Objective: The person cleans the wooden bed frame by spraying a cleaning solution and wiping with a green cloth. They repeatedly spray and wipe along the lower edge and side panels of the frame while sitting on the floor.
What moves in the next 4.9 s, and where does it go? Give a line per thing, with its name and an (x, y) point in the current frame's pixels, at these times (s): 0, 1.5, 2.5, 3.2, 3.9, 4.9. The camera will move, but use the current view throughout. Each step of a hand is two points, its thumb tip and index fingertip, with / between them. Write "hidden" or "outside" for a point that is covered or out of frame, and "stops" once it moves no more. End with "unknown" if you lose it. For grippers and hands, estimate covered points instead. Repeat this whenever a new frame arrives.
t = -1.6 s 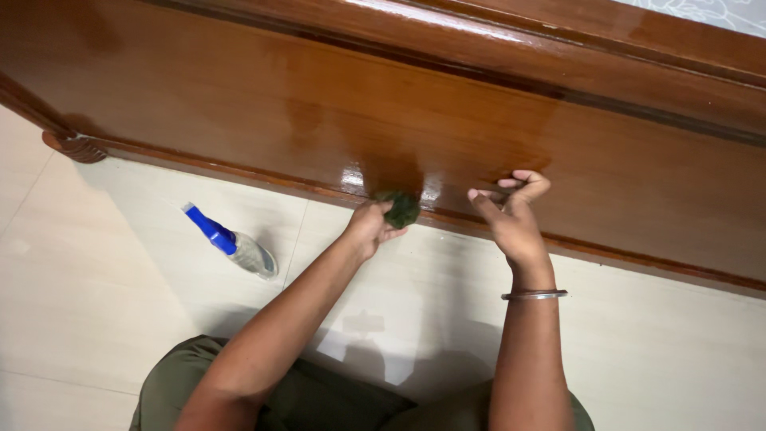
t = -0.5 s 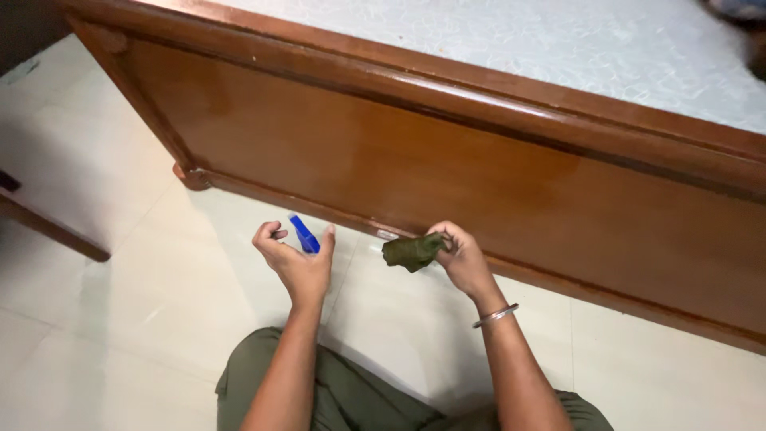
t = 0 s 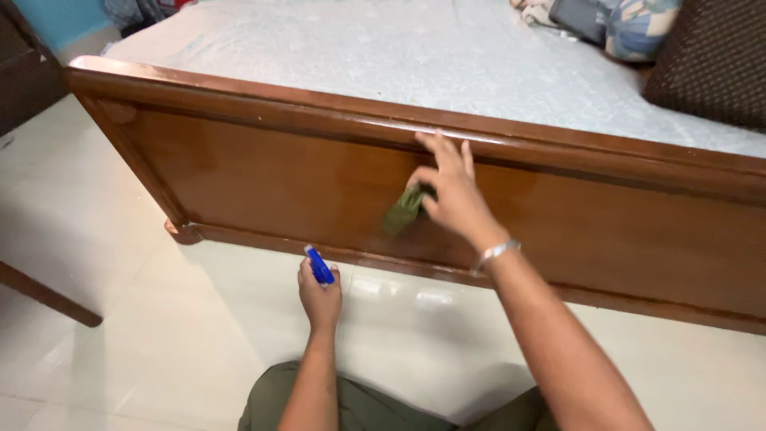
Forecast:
green cloth: (405, 211) (425, 181) (416, 149) (410, 151) (412, 152) (407, 159)
clear spray bottle with blue nozzle: (323, 279) (217, 134) (231, 107) (220, 100) (228, 106) (231, 118)
left hand: (334, 266)/(314, 254) (266, 82)/(260, 98) (260, 69)/(260, 67) (246, 66)/(250, 57) (253, 68)/(256, 60) (256, 82)/(255, 76)
right hand: (424, 196)/(416, 189) (437, 152)/(442, 150) (435, 118)/(440, 121) (435, 122)/(435, 124) (435, 121)/(437, 123) (429, 132)/(428, 133)

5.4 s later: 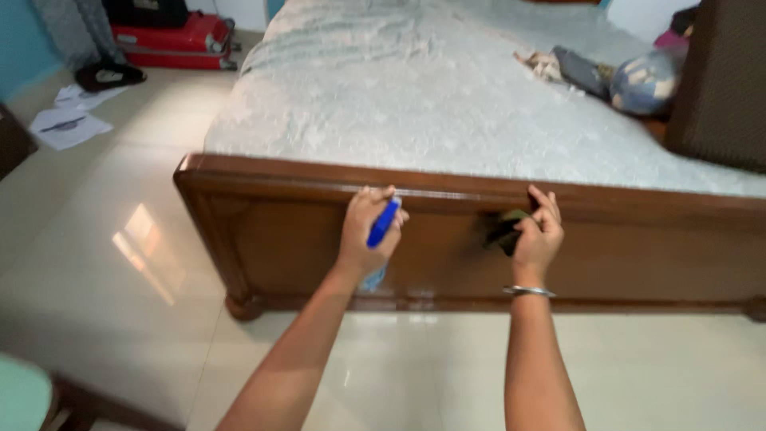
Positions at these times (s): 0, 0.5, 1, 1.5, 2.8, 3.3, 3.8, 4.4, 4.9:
green cloth: (504, 231) (459, 291) (467, 305) (440, 285) (425, 285) (449, 289) (450, 284) (439, 286) (456, 300)
clear spray bottle with blue nozzle: (377, 256) (351, 305) (312, 306) (327, 316) (207, 332) (270, 331) (219, 372) (206, 340) (182, 387)
left hand: (396, 219)/(398, 220) (364, 239)/(367, 243) (344, 247)/(338, 253) (351, 256)/(353, 261) (208, 260)/(209, 270) (277, 261)/(281, 264) (258, 297)/(253, 303) (224, 267)/(226, 271) (198, 295)/(198, 284)
right hand: (527, 217)/(529, 228) (476, 271)/(481, 277) (480, 286)/(484, 290) (457, 271)/(464, 277) (442, 268)/(450, 275) (464, 272)/(474, 280) (471, 270)/(477, 279) (458, 269)/(466, 279) (479, 276)/(488, 286)

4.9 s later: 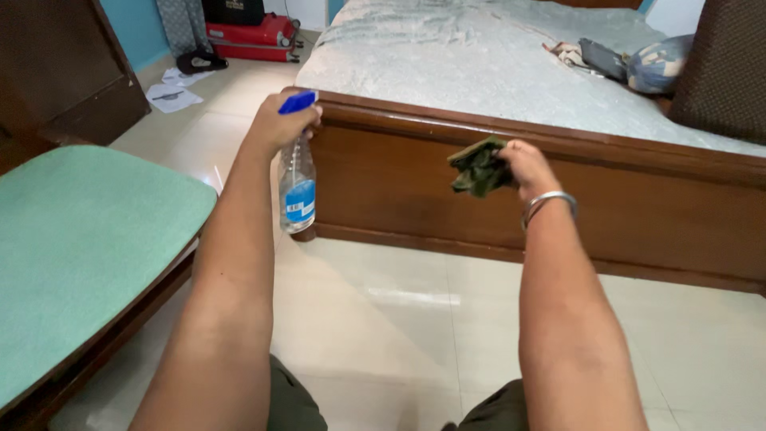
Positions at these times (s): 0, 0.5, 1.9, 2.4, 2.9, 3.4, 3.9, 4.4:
green cloth: (480, 168) (506, 181) (468, 189) (483, 193) (481, 211) (471, 204) (463, 207) (474, 209)
clear spray bottle with blue nozzle: (298, 174) (289, 177) (309, 200) (301, 193) (277, 202) (275, 202) (278, 204) (274, 193)
left hand: (319, 106)/(318, 105) (325, 115)/(325, 114) (336, 128)/(334, 131) (317, 124)/(316, 129) (304, 159)/(296, 168) (302, 145)/(302, 148) (314, 153)/(311, 162) (298, 139)/(288, 146)
right hand: (498, 148)/(504, 152) (520, 164)/(525, 166) (482, 170)/(487, 173) (493, 176)/(498, 177) (489, 199)/(493, 192) (479, 191)/(480, 186) (471, 195)/(473, 191) (482, 199)/(482, 194)

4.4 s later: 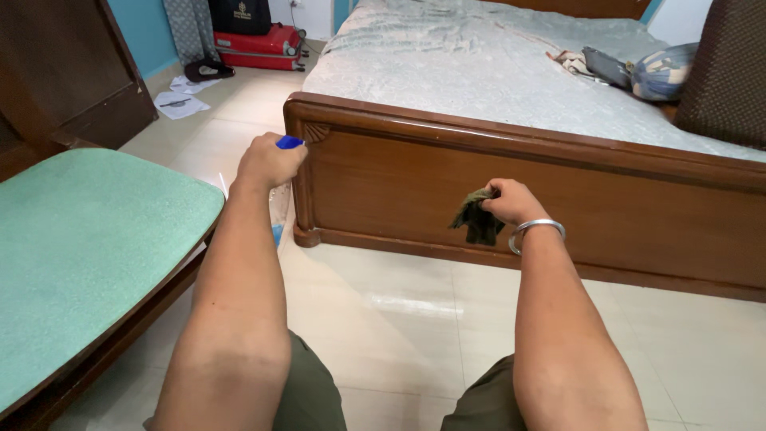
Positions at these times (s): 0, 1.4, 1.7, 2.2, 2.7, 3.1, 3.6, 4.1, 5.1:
green cloth: (478, 217) (477, 222) (473, 220) (472, 222) (471, 221) (469, 223) (467, 221) (482, 227) (489, 232)
clear spray bottle with blue nozzle: (280, 201) (277, 205) (275, 203) (288, 192) (276, 197) (274, 197) (269, 195) (283, 199) (351, 202)
left hand: (304, 148)/(293, 156) (300, 153)/(294, 168) (305, 155)/(300, 169) (304, 124)/(303, 135) (304, 136)/(299, 140) (305, 141)/(299, 146) (301, 149)/(296, 155) (317, 153)/(305, 152) (394, 159)/(382, 161)
right hand: (485, 206)/(485, 202) (483, 209)/(485, 204) (481, 209)/(483, 204) (479, 209)/(480, 205) (478, 209)/(480, 206) (476, 211)/(478, 206) (476, 209)/(477, 206) (490, 214)/(493, 213) (498, 220)/(502, 217)

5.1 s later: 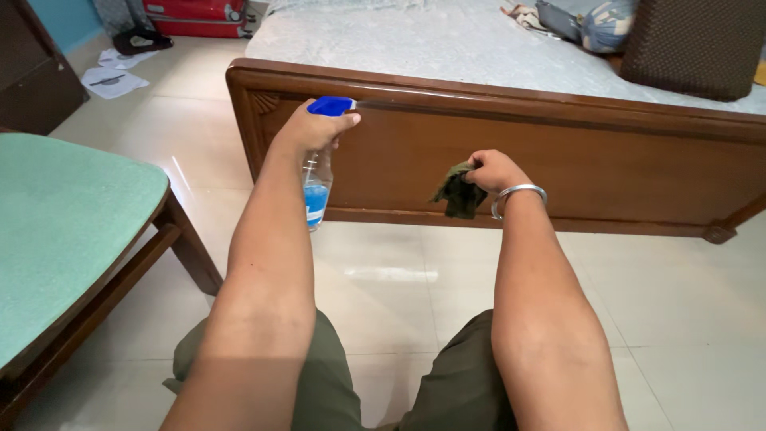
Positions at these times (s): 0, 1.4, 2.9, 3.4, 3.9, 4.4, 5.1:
green cloth: (460, 192) (295, 118) (347, 111) (260, 69) (290, 65) (280, 67) (361, 71)
clear spray bottle with blue nozzle: (317, 171) (92, 114) (64, 218) (64, 218) (64, 218) hidden hidden
left hand: (357, 122)/(346, 124) outside (343, 99)/(339, 94) (257, 71)/(246, 68) (340, 74)/(319, 44) (309, 86)/(300, 61) (380, 93)/(377, 67)
right hand: (468, 179)/(471, 176) (309, 96)/(318, 96) (401, 104)/(405, 94) (406, 82)/(428, 81) (407, 75)/(424, 77) (408, 75)/(420, 76) (417, 71)/(423, 72)

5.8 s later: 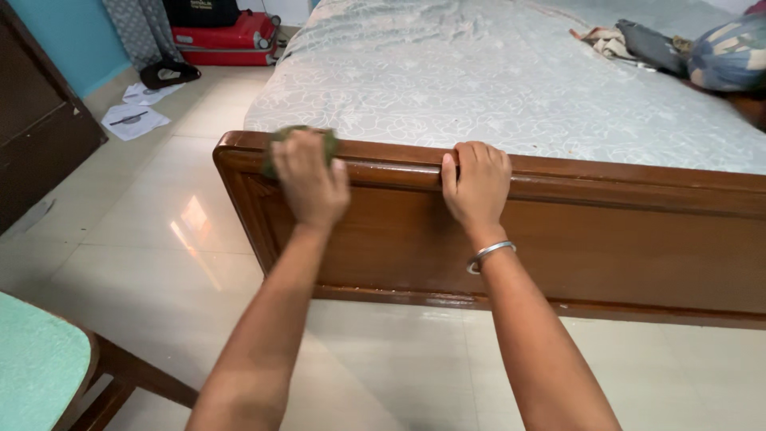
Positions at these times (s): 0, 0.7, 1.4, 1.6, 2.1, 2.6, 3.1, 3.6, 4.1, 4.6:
green cloth: (299, 151) (316, 153) (231, 149) (211, 164) (232, 138) (244, 141) (208, 151) (376, 152) (315, 144) (438, 152)
left hand: (335, 157)/(320, 134) (337, 168)/(332, 140) (251, 161)/(206, 147) (226, 171)/(216, 172) (255, 147)/(219, 127) (256, 149)/(245, 120) (210, 157)/(212, 152) (406, 178)/(402, 142) (336, 155)/(321, 126) (453, 195)/(468, 156)
right hand: (447, 154)/(457, 151) (445, 158)/(452, 153) (446, 159)/(454, 151) (446, 159)/(454, 152) (446, 159)/(453, 154) (447, 158)/(455, 153) (443, 161)/(451, 156) (445, 159)/(453, 149) (484, 176)/(496, 157) (463, 176)/(466, 153)

